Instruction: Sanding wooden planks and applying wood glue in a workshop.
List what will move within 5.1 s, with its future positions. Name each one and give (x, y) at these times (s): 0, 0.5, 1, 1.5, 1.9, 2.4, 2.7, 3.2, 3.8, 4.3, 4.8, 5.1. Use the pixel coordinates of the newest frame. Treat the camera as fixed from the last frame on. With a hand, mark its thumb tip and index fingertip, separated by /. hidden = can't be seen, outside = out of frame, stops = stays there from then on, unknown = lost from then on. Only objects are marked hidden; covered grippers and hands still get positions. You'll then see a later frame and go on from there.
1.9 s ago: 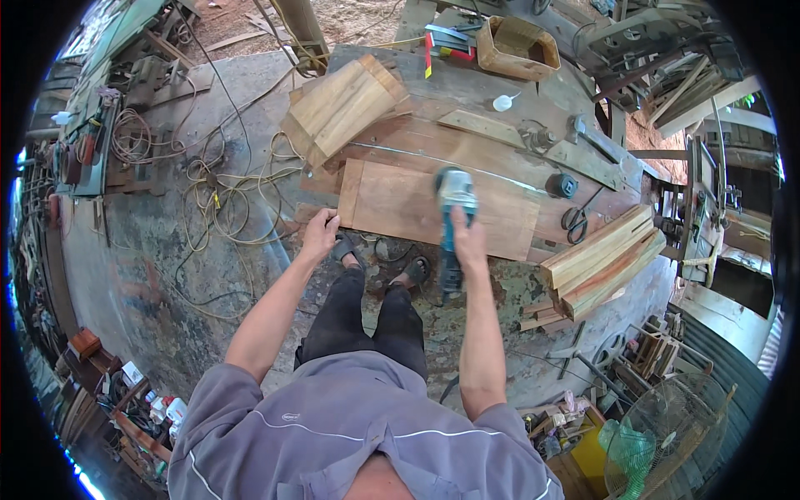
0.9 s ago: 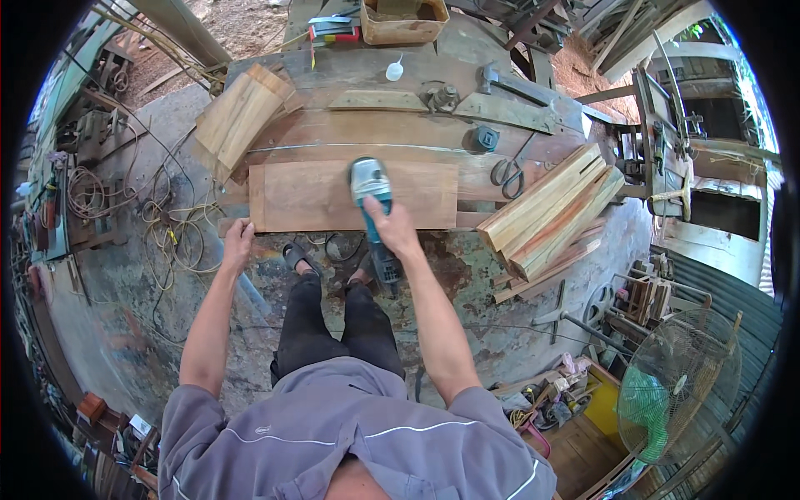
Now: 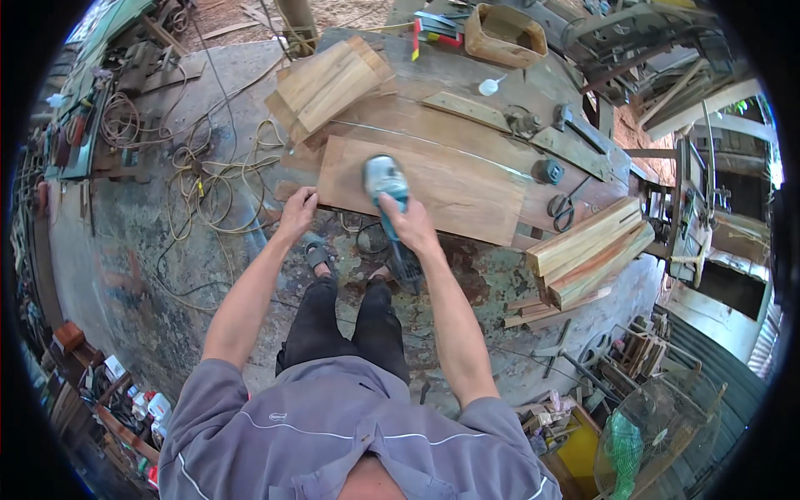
teal angle grinder with sanding disc: (394, 216) (443, 227) (458, 240) (428, 241) (404, 240) (445, 253) (362, 234) (484, 262) (371, 246) (484, 270) (477, 266) (385, 243)
left hand: (316, 196)/(320, 192) (316, 196)/(323, 190) (313, 182)/(311, 177) (324, 147)/(338, 136) (333, 149)/(335, 136) (324, 144)/(339, 135) (327, 147)/(341, 136) (323, 145)/(334, 135) (327, 153)/(341, 136) (323, 141)/(331, 132) stops
right hand: (388, 196)/(398, 206) (446, 210)/(439, 222) (456, 222)/(448, 236) (427, 228)/(429, 233) (397, 230)/(409, 231) (447, 238)/(441, 244) (352, 221)/(373, 225) (500, 248)/(481, 254) (359, 234)/(380, 237) (496, 255)/(479, 260) (490, 252)/(475, 254) (378, 227)/(393, 233)

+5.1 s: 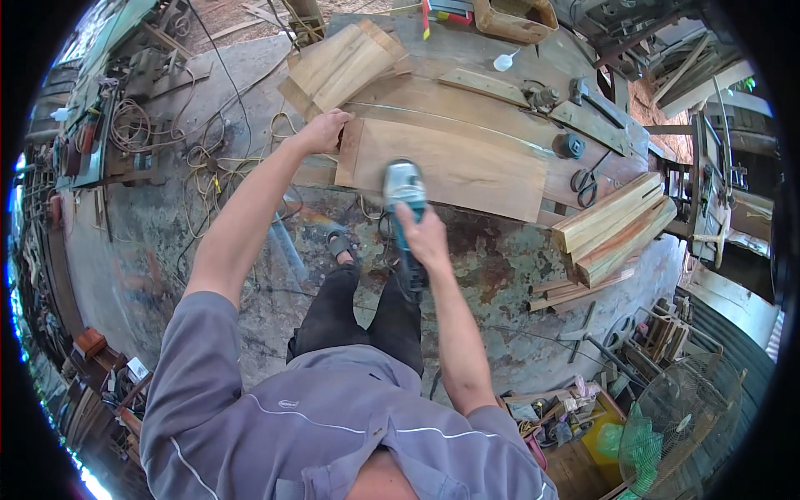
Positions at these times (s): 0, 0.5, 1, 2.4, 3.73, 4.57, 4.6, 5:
teal angle grinder with sanding disc: (408, 222) (504, 253) (379, 220) (407, 225) (438, 235) (384, 202) (376, 202) (494, 232)
left hand: (341, 130)/(352, 116) (335, 130)/(349, 115) (351, 204)/(364, 219) (402, 201)/(404, 219) (441, 218)/(433, 236) (373, 179)/(387, 196) (372, 180)/(385, 198) (513, 216)/(486, 228)
right hand: (400, 206)/(415, 213) (514, 236)/(499, 242) (369, 206)/(387, 209) (401, 219)/(412, 217) (435, 234)/(442, 230) (377, 200)/(388, 195) (376, 201)/(388, 196) (501, 226)/(496, 223)

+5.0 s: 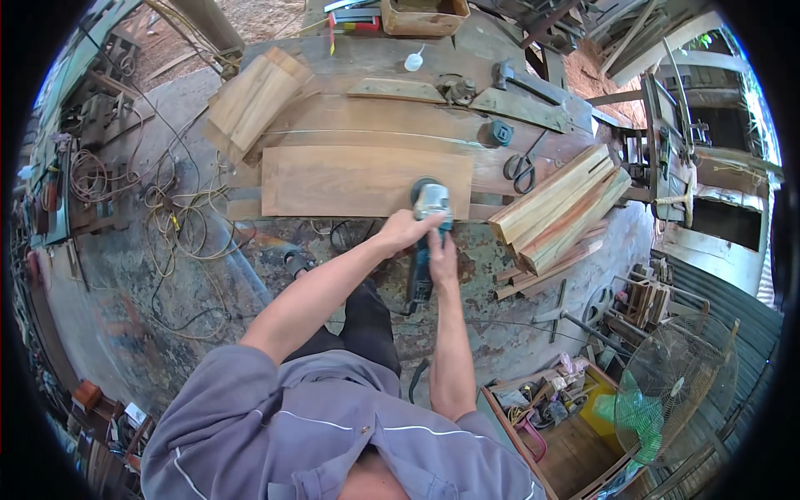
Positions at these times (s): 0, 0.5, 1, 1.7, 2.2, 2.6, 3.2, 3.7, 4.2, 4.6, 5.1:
teal angle grinder with sanding disc: (428, 235) (373, 220) (389, 221) (343, 205) (412, 228) (401, 235) (419, 242) (358, 186) (430, 197) (320, 182) (328, 189)
long rectangular wooden board: (368, 182) (368, 182) (368, 182) (368, 182) (368, 182) (351, 181) (359, 183) (375, 169) stops
left hand: (441, 217)/(421, 232) (370, 197)/(370, 215) (388, 200)/(386, 220) (336, 181)/(343, 197) (429, 211)/(416, 228) (282, 180)/(277, 169) (297, 208)/(264, 179) (299, 206)/(275, 189) (284, 196)/(282, 197) stops
right hand: (432, 229)/(430, 224) (368, 213)/(373, 210) (386, 217)/(389, 215) (336, 197)/(340, 197) (419, 225)/(417, 221) (399, 221)/(395, 222) (422, 228)/(416, 229) (349, 172)/(357, 181) (434, 179)/(423, 189) (311, 173)/(327, 177) (320, 178)/(334, 184)

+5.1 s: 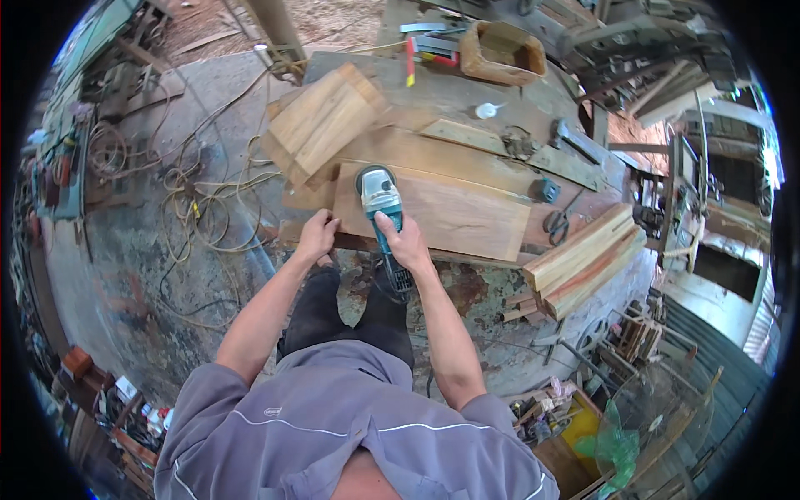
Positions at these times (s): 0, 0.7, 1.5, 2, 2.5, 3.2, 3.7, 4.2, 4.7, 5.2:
teal angle grinder with sanding disc: (388, 225) (416, 230) (377, 239) (483, 265) (413, 265) (387, 255) (480, 287) (501, 309) (511, 315) (515, 323)
long rectangular wooden board: (431, 212) (435, 216) (436, 214) (434, 214) (435, 213) (438, 214) (437, 213) (461, 225) stops
left hand: (337, 219)/(333, 220) (328, 219)/(324, 220) (322, 215)/(324, 209) (326, 217)/(329, 211) (325, 215)/(324, 212) (322, 208)/(323, 210) (329, 203)/(317, 211) (399, 247)/(417, 200) (409, 245)/(422, 200) (410, 251)/(441, 205)
right hand: (384, 215)/(391, 217) (418, 221)/(419, 220) (372, 231)/(379, 228) (496, 255)/(478, 257) (412, 260)/(418, 253) (385, 252)/(398, 247) (487, 280)/(478, 278) (519, 313)/(499, 298) (513, 319)/(504, 308) (515, 324)/(514, 311)

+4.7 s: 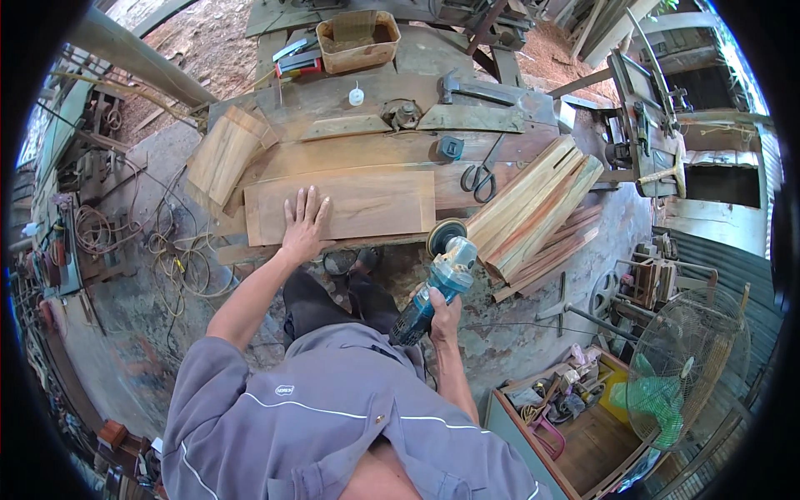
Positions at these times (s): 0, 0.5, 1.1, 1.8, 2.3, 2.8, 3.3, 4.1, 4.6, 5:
teal angle grinder with sanding disc: (435, 286) (444, 294) (437, 290) (441, 301) (442, 295) (430, 281) (371, 250) (381, 273) (411, 279) (409, 281)
long rectangular wooden board: (340, 206) (343, 207) (340, 211) (337, 161) (331, 196) (329, 185) (330, 193) (329, 191) (329, 219) (323, 188)
left hand: (333, 244)/(329, 198) (334, 249)/(346, 198) (307, 253)/(318, 194) (311, 160)/(297, 146) (309, 189)/(289, 188) (307, 201)/(292, 186) (255, 217)/(236, 189) (262, 233)/(258, 221) (248, 252)/(256, 246) (246, 242)/(254, 245)
right hand: (434, 289)/(430, 281) (439, 294)/(442, 281) (436, 294)/(433, 285) (444, 302)/(438, 292) (443, 297)/(435, 289) (429, 280)/(425, 269) (375, 239)/(369, 241) (389, 268)/(378, 265) (428, 270)/(407, 270) (426, 273)/(406, 272)

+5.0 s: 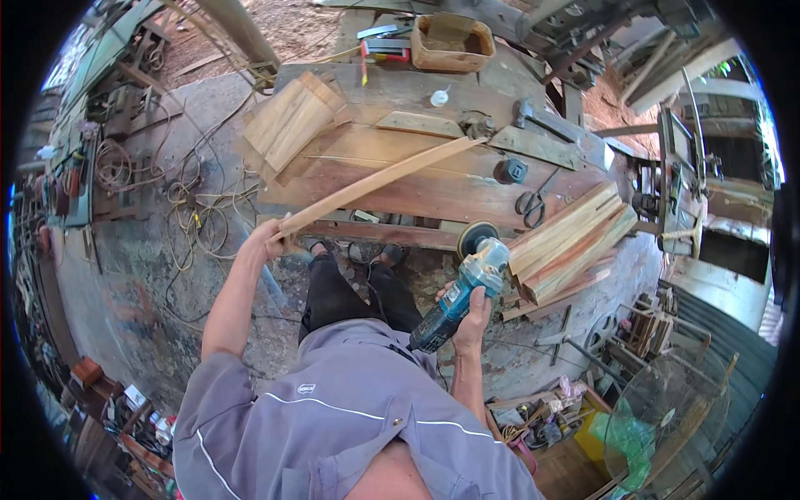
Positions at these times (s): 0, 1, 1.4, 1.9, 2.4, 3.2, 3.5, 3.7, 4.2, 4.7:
teal angle grinder with sanding disc: (464, 290) (444, 270) (404, 263) (310, 239) (457, 225) (363, 232) (472, 219) (474, 216) (314, 232) (413, 223)
left hand: (289, 214)/(298, 219) (301, 222)/(293, 198) (300, 198)/(307, 180) (304, 200)/(309, 184) (303, 194)/(310, 181) (296, 197)/(303, 182) (296, 197)/(305, 185) (301, 198)/(306, 183) (307, 200)/(312, 190) (298, 198)/(304, 183)
right hand: (484, 287)/(461, 280) (456, 266)/(438, 263) (407, 260)/(402, 255) (291, 239)/(318, 232) (467, 203)/(456, 213) (348, 230)/(366, 226) (484, 197)/(469, 211) (487, 195)/(469, 210) (296, 227)/(323, 222) (404, 211)/(408, 218)

